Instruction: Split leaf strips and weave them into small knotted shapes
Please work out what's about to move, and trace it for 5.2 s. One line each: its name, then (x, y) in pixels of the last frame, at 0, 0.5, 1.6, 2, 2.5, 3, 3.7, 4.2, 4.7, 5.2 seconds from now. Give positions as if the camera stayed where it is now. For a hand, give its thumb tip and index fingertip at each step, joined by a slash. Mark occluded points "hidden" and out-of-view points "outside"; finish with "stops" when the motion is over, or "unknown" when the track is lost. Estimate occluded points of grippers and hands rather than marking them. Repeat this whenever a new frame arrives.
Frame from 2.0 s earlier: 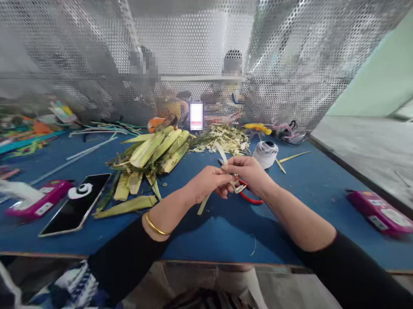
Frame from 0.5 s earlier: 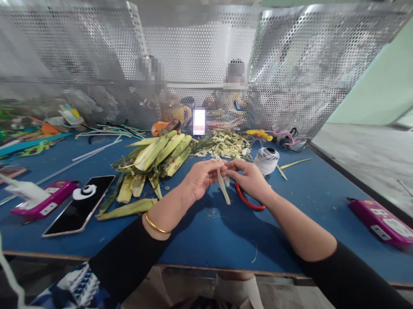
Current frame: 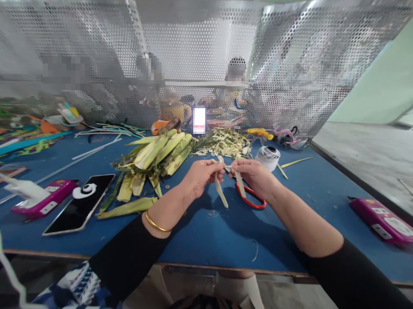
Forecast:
pale woven leaf strip: (225, 167) (223, 167) (229, 180) (233, 177) (223, 164) (223, 166) (224, 166) (229, 169) (234, 172) (214, 159)
left hand: (226, 165)/(224, 170) (222, 161)/(227, 167) (233, 182)/(236, 187) (238, 180)/(238, 185) (229, 165)/(228, 164) (228, 166)/(227, 166) (229, 164)/(225, 169) (233, 175)/(234, 178) (237, 172)/(236, 176) (219, 157)/(220, 157)
right hand: (232, 169)/(233, 172) (234, 158)/(234, 168) (223, 168)/(227, 178) (234, 161)/(233, 166) (222, 172)/(228, 183) (222, 176)/(229, 187) (222, 173)/(226, 184) (232, 161)/(231, 173) (254, 149)/(254, 155) (231, 155)/(230, 160)

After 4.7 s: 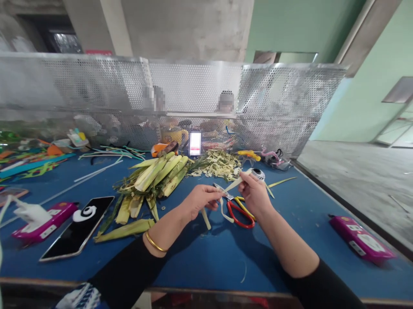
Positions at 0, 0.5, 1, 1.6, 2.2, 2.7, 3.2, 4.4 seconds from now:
pale woven leaf strip: (224, 193) (207, 181) (209, 184) (215, 180) (215, 184) (218, 187) (215, 188) (213, 189)
left hand: (227, 194)/(226, 197) (211, 180)/(212, 180) (205, 178)/(213, 182) (206, 183)/(207, 179) (212, 189)/(213, 189) (215, 189)/(219, 186) (219, 192)/(220, 195) (215, 184)/(216, 186)
right hand: (240, 173)/(241, 178) (221, 179)/(221, 182) (216, 186)/(217, 193) (220, 180)/(220, 186) (220, 183)/(218, 189) (222, 188)/(218, 193) (219, 191)/(215, 190) (217, 189)/(214, 195)

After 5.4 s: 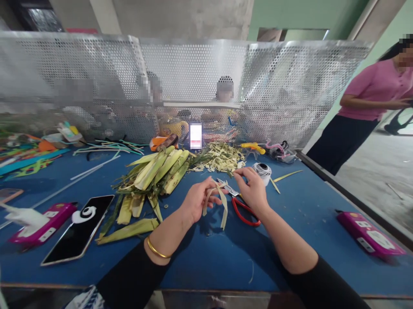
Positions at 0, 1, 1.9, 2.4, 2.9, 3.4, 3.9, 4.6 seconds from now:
pale woven leaf strip: (217, 186) (210, 186) (211, 186) (217, 185) (205, 179) (222, 187) (216, 188) (222, 189)
right hand: (233, 175)/(230, 178) (217, 194)/(217, 200) (209, 203)/(207, 207) (224, 183)/(225, 188) (218, 188)/(216, 178) (227, 181)/(225, 186) (223, 187)/(219, 185) (231, 180)/(229, 185)

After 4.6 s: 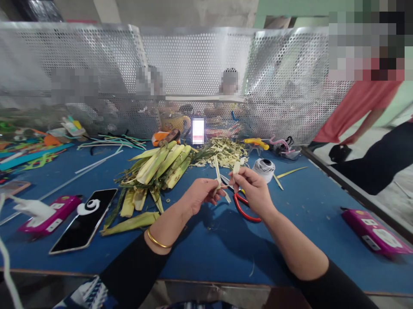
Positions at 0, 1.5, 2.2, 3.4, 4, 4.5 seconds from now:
pale woven leaf strip: (223, 185) (224, 186) (226, 188) (229, 187) (228, 186) (213, 173)
left hand: (220, 184)/(226, 189) (222, 184)/(227, 193) (227, 180)/(229, 199) (237, 195)/(236, 204) (233, 192)/(234, 196) (221, 180)/(222, 173)
right hand: (233, 175)/(231, 180) (231, 188)/(232, 194) (230, 185)/(226, 185) (238, 169)/(239, 174) (232, 176)/(233, 181) (217, 189)/(220, 198)

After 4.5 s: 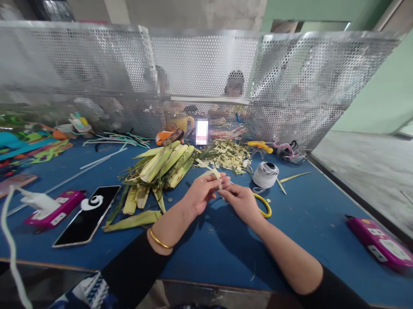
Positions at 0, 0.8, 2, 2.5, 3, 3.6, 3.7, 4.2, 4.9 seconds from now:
pale woven leaf strip: (216, 174) (215, 177) (220, 183) (228, 190) (230, 202) (236, 207) (236, 207) (230, 193) (223, 180)
left hand: (224, 182)/(226, 175) (221, 179)/(223, 177) (229, 185)/(225, 192) (235, 194)/(234, 202) (243, 209)/(242, 220) (251, 217)/(250, 228) (251, 212)/(249, 224) (234, 191)/(233, 200) (229, 183)/(233, 180)
right hand: (220, 190)/(222, 199) (221, 210)/(221, 218) (234, 192)/(236, 197) (229, 183)/(231, 189) (222, 196)/(225, 199) (229, 185)/(233, 191) (230, 183)/(232, 191) (235, 187)/(237, 194) (221, 191)/(226, 199)

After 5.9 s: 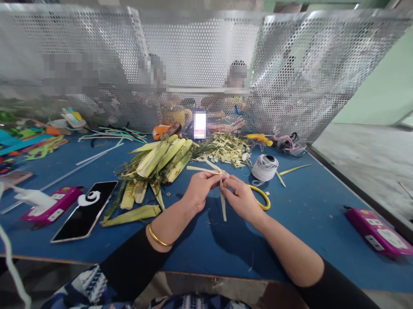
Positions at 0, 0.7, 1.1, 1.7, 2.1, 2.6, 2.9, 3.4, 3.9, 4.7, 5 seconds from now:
pale woven leaf strip: (221, 175) (219, 175) (220, 176) (222, 178) (227, 184) (232, 180) (230, 179) (229, 182) (227, 180) (219, 178) (219, 176)
left hand: (229, 176)/(227, 177) (222, 174)/(223, 174) (222, 176)/(222, 179) (226, 177)/(224, 183) (230, 187)/(229, 192) (222, 176)/(218, 169) (229, 183)/(228, 180) (230, 190)/(225, 193) (234, 190)/(231, 192) (226, 175)/(225, 177) (223, 176)/(223, 177)
right hand: (222, 187)/(226, 196) (228, 179)/(226, 180) (225, 184)/(228, 194) (226, 174)/(225, 183) (227, 177)/(232, 184) (235, 168)/(237, 178) (230, 173)/(235, 184) (228, 177)/(231, 185) (226, 177)/(228, 185) (218, 185)/(221, 192) (226, 181)/(228, 186)

